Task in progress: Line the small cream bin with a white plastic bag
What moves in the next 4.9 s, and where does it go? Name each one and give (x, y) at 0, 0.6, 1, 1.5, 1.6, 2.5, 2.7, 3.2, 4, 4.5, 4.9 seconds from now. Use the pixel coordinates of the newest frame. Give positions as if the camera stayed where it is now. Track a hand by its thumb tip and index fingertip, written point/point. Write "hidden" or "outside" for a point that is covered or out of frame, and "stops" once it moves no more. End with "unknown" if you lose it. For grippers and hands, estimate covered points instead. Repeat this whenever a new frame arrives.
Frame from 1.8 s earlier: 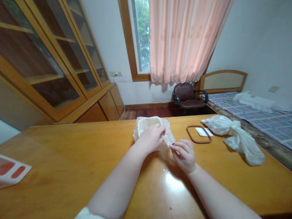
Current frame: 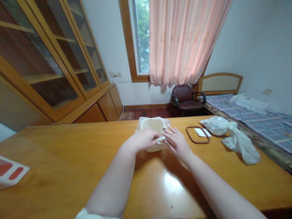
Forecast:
small cream bin: (152, 128) (152, 127) (151, 127) (156, 131) (156, 131) (154, 132) (154, 132) (154, 134) (154, 133) (154, 131) (155, 131)
white plastic bag liner: (154, 130) (154, 131) (154, 131) (156, 135) (156, 135) (154, 137) (154, 136) (154, 137) (153, 137) (151, 135) (150, 135)
left hand: (159, 141)/(159, 142) (158, 139)/(160, 135) (161, 138)/(157, 142) unknown
right hand: (166, 141)/(162, 134) (167, 135)/(162, 133) (165, 135)/(161, 136) (170, 135)/(166, 133) (169, 137)/(165, 135) (163, 142)/(158, 136) (159, 144)/(160, 143) (163, 140)/(159, 137) (161, 141)/(161, 140) (149, 139)/(152, 140) (150, 138)/(153, 140)

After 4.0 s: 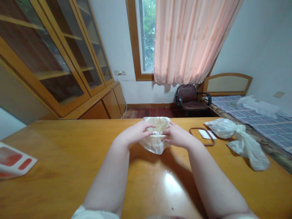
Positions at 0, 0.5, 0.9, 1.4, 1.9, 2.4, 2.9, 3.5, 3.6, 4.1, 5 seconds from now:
small cream bin: (157, 133) (158, 131) (158, 130) (158, 131) (158, 130) (160, 131) (161, 130) (162, 129) (161, 129) (161, 129) (159, 131)
left hand: (153, 131)/(155, 130) (141, 131)/(142, 132) (137, 135)/(139, 131) (138, 135)/(144, 134) (133, 131)/(141, 129) (134, 131)/(145, 133) (145, 136)/(150, 135) (143, 135)/(149, 134) (144, 135)/(150, 134) (145, 136)/(149, 134) (147, 137)/(151, 135)
right hand: (164, 141)/(164, 140) (152, 138)/(155, 139) (153, 137)/(156, 140) (157, 139)/(160, 141) (152, 141)/(156, 142) (154, 139)/(156, 137) (156, 136)/(159, 136) (151, 131)/(154, 126) (150, 128)/(155, 126) (152, 134)/(152, 134) (156, 136)/(156, 136)

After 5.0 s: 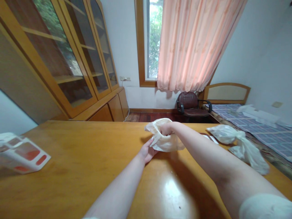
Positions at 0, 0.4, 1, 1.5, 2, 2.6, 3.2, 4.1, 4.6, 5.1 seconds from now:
small cream bin: (165, 133) (165, 134) (167, 131) (169, 128) (169, 129) (167, 130) (166, 129) (164, 132) stops
white plastic bag liner: (162, 136) (162, 136) (162, 131) (164, 130) (165, 130) (163, 131) (162, 131) (160, 134) stops
left hand: (154, 139)/(157, 137) (157, 141)/(159, 140) (159, 143)/(159, 138) (155, 139)/(157, 140) (160, 147)/(160, 141) (158, 146)/(160, 144) (159, 146)/(158, 144) (166, 151)/(164, 137) (164, 155)/(166, 143) (163, 145)/(163, 143)
right hand: (163, 138)/(162, 138) (163, 133)/(163, 132) (159, 135)/(164, 138) (163, 133)/(166, 136) (162, 133)/(166, 138) (161, 136)/(165, 140) (160, 135)/(165, 140) (164, 127)/(164, 126) (165, 127)/(165, 123) (167, 124)/(170, 117)

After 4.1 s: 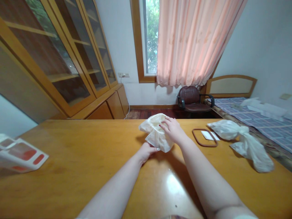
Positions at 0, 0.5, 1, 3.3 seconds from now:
left hand: (162, 150)/(161, 135) (161, 153)/(163, 141) (160, 143)/(160, 140) (147, 140)/(139, 127)
right hand: (160, 125)/(161, 123) (162, 124)/(163, 120) (164, 121)/(167, 113) (168, 140)/(167, 115)

